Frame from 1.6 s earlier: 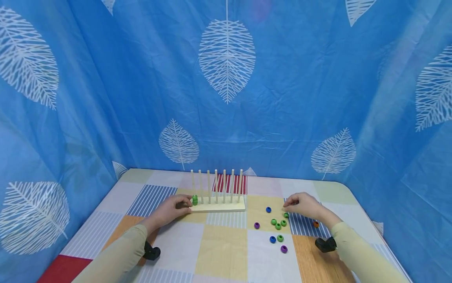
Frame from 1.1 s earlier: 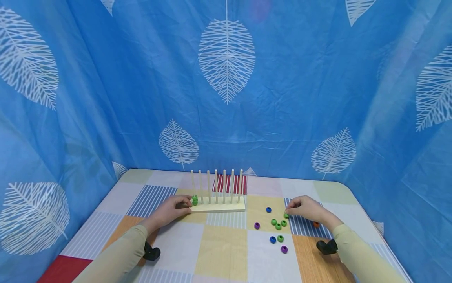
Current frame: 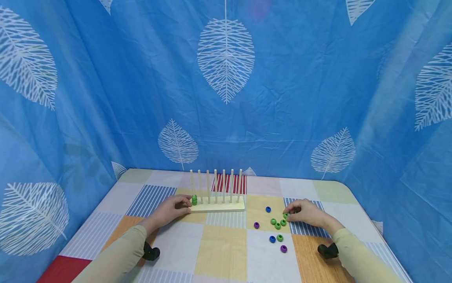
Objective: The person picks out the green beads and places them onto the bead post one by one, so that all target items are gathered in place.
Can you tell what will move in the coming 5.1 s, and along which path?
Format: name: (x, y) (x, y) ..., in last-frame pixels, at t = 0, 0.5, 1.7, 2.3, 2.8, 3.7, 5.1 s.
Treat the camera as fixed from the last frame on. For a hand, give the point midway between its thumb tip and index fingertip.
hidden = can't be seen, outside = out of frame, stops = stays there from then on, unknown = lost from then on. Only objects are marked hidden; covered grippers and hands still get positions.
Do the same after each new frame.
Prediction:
green bead: (285, 216) (286, 215) (285, 215) (284, 206) (274, 184) (241, 167) (197, 167)
right hand: (288, 218) (288, 216) (288, 216) (286, 209) (276, 186) (243, 169) (197, 169)

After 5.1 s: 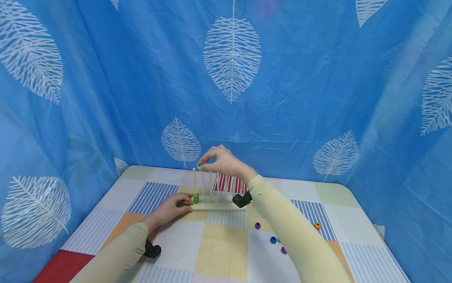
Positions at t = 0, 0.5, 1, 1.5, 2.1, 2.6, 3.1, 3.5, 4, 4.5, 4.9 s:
green bead: (199, 166) (194, 166) (194, 167) (194, 168) (196, 193) stops
right hand: (200, 168) (196, 168) (195, 168) (195, 167) (200, 164) (227, 163) (254, 180) (270, 206) (283, 219) (286, 223) (287, 224)

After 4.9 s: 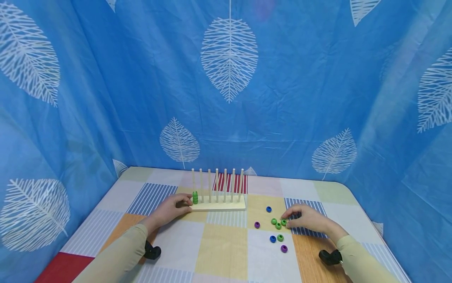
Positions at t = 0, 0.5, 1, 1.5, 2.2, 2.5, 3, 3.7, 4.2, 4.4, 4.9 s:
green bead: (284, 222) (284, 223) (284, 223) (284, 223) (284, 222) (284, 222) (284, 203) (263, 174) (238, 168) (230, 167) (214, 166)
right hand: (286, 223) (285, 222) (285, 223) (285, 223) (285, 223) (285, 223) (286, 206) (265, 177) (240, 170) (232, 169) (215, 167)

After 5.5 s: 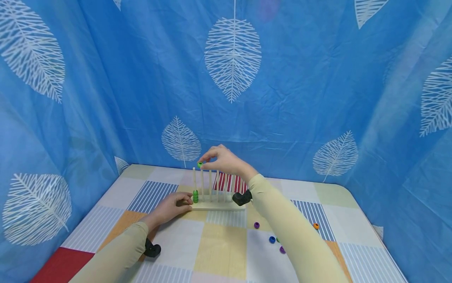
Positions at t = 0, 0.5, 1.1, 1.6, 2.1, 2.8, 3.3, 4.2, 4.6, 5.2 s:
green bead: (201, 165) (194, 166) (194, 174) (195, 189) stops
right hand: (201, 166) (195, 167) (194, 168) (209, 161) (247, 176) (275, 223) (280, 227) (282, 227) (282, 226) (283, 223)

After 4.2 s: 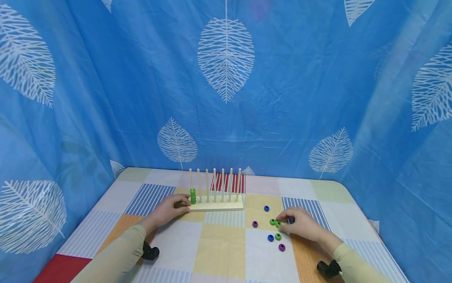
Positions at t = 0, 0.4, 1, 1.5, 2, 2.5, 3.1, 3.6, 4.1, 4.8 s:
green bead: (278, 224) (279, 221) (279, 221) (279, 221) (279, 220) (278, 219) (276, 196) (260, 176) (234, 168) (208, 163)
right hand: (280, 225) (280, 224) (281, 221) (281, 222) (281, 221) (280, 221) (278, 198) (262, 177) (236, 169) (209, 165)

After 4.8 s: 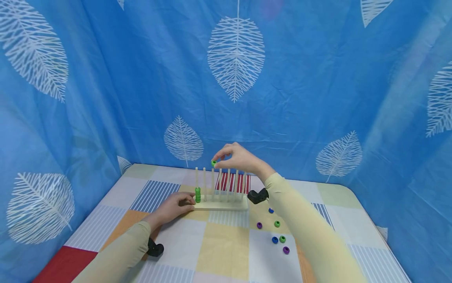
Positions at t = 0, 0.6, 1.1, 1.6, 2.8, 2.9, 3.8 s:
green bead: (214, 163) (201, 164) (197, 164) (197, 166) (197, 186) stops
right hand: (215, 164) (202, 165) (198, 166) (197, 168) (215, 162) (220, 162) (246, 175)

